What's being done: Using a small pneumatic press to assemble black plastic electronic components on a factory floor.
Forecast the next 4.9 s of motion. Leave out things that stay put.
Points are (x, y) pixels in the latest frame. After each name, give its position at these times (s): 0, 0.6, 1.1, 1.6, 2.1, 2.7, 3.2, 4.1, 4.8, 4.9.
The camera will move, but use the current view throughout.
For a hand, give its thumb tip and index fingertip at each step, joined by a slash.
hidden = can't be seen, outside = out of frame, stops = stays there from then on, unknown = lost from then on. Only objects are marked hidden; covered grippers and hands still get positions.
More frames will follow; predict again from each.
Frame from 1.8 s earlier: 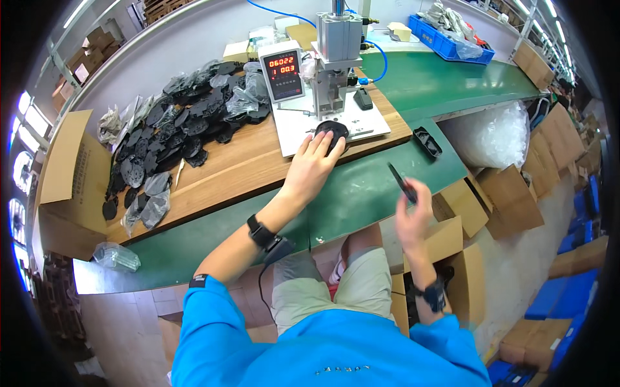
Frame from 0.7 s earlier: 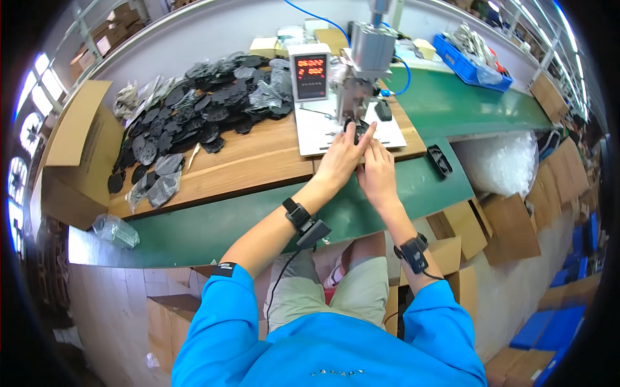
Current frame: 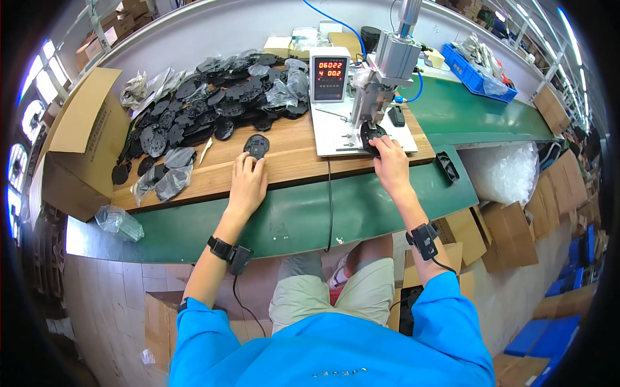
black oval plastic plate: (373, 136) (371, 137) (411, 177) (432, 292) hidden hidden hidden hidden hidden hidden
black oval plastic plate: (256, 148) (260, 156) (369, 140) (373, 134) (371, 135) (373, 138) (371, 137) (376, 139) (417, 295) (414, 296)
black oval plastic plate: hidden hidden hidden hidden hidden hidden (257, 118) (325, 146) (372, 135) (369, 134)
left hand: (264, 175)/(261, 159) (255, 171)/(256, 158) (355, 161)/(371, 144) (372, 156)/(377, 141) (361, 159)/(379, 139) (317, 149)/(312, 122) (273, 150)/(269, 128) (317, 172)/(333, 153) (367, 155)/(381, 140) (366, 154)/(380, 140)
right hand: (377, 157)/(372, 142) (375, 158)/(370, 143) (411, 195)/(412, 178) (430, 294)/(435, 287) (408, 249)/(418, 232) (374, 157)/(372, 142) (373, 157)/(370, 142) (381, 156)/(380, 143) (424, 295)/(427, 291) (420, 297)/(422, 293)

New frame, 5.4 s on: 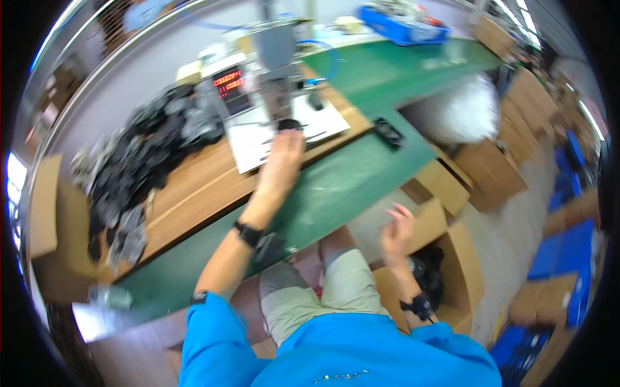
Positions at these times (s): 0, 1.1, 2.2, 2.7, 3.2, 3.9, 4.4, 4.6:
black oval plastic plate: (289, 130) (286, 135) (302, 144) (335, 175) (368, 234) (405, 266) stops
black oval plastic plate: hidden (154, 169) (228, 178) (276, 159) (280, 136) (286, 131) stops
left hand: (287, 155)/(293, 134) (177, 187)/(162, 174) (229, 200)/(230, 185) (268, 174)/(278, 155) (278, 160)/(293, 136) (288, 152)/(296, 129) stops
right hand: (386, 226)/(388, 212) (300, 153)/(290, 137) (318, 158)/(308, 143) (345, 196)/(337, 177) (375, 252)/(370, 237) (409, 271)/(412, 261) (409, 276)/(412, 269) (409, 276)/(413, 268)

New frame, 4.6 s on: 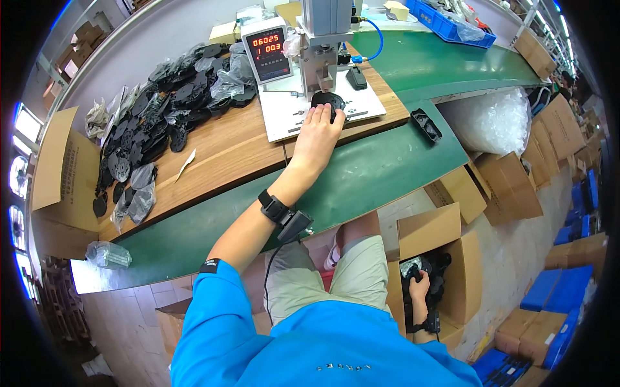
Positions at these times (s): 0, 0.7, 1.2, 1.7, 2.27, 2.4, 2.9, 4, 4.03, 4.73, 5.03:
black oval plastic plate: (327, 105) (328, 106) (331, 109) (331, 108) (332, 110) (331, 109) (330, 110) (438, 291) (436, 291) hidden hidden
black oval plastic plate: hidden hidden hidden (177, 136) (205, 146) (212, 146) (242, 130) (238, 142) stops
left hand: (327, 129)/(335, 109) (326, 128)/(339, 99) (242, 127)/(236, 105) (203, 145)/(186, 135) (218, 145)/(202, 135) (228, 146)/(216, 132) (246, 152)/(245, 130) (272, 150)/(274, 128) (275, 153)/(278, 130) (265, 152)/(257, 122) (285, 152)/(274, 121)
right hand: (413, 278)/(419, 271) (352, 150)/(347, 122) (339, 132)/(329, 112) (342, 130)/(331, 112) (340, 131)/(329, 112) (340, 131)/(329, 111) (339, 131)/(329, 111) (436, 288)/(441, 281) (434, 289)/(440, 282) (353, 245)/(358, 242) (355, 250)/(360, 249)

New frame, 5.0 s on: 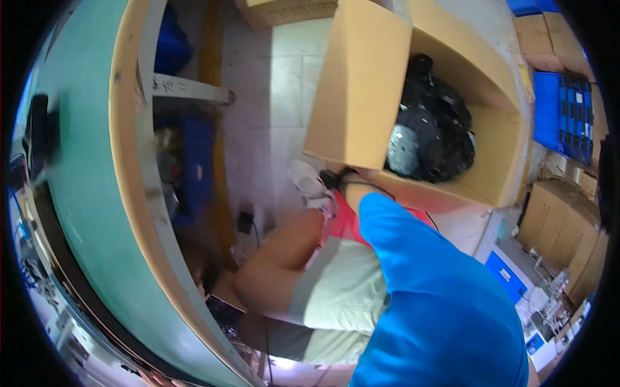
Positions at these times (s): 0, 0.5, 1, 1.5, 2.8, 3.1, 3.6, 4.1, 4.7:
black oval plastic plate: (319, 153) (298, 168) (270, 190) (465, 144) hidden hidden hidden hidden hidden
open cardboard box of black parts: (426, 121) (426, 121) (426, 121) (426, 121) (452, 107) (473, 97) (461, 121) (464, 122) (477, 111)
left hand: (156, 369)/(126, 356) (158, 375)/(128, 362) (167, 381)/(136, 371) (159, 360)/(134, 357) (152, 354)/(131, 352) (151, 353)/(129, 349) (149, 352)/(128, 348) (145, 349)/(124, 346) (144, 343)/(124, 343)
right hand: (325, 159)/(328, 151) (318, 159)/(320, 152) (279, 192)/(279, 184) (449, 149)/(469, 125) (434, 149)/(442, 139) (486, 117)/(488, 105) (435, 181)/(440, 175) (396, 133)/(396, 125) (459, 123)/(454, 110)

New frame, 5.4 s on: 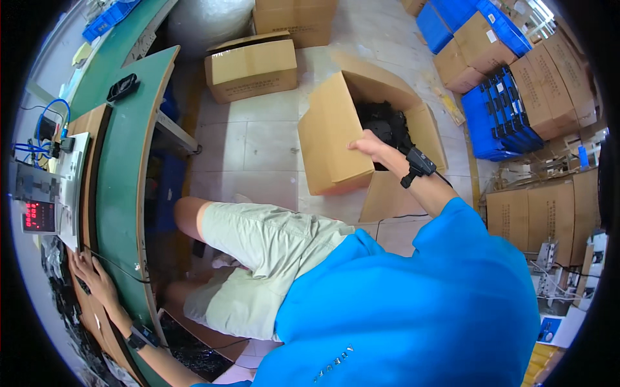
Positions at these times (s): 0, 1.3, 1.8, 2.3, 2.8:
open cardboard box of black parts: (373, 135) (360, 148) (348, 136) (347, 132) (339, 136)
left hand: (89, 258)/(74, 249) (90, 260)/(74, 250) (91, 263)/(75, 251) (99, 267)/(82, 249) (101, 263)/(80, 247)
right hand: (347, 146)/(345, 141) (314, 171)/(317, 166) (286, 143)/(292, 141) (312, 177)/(306, 167) (304, 189)/(296, 177)

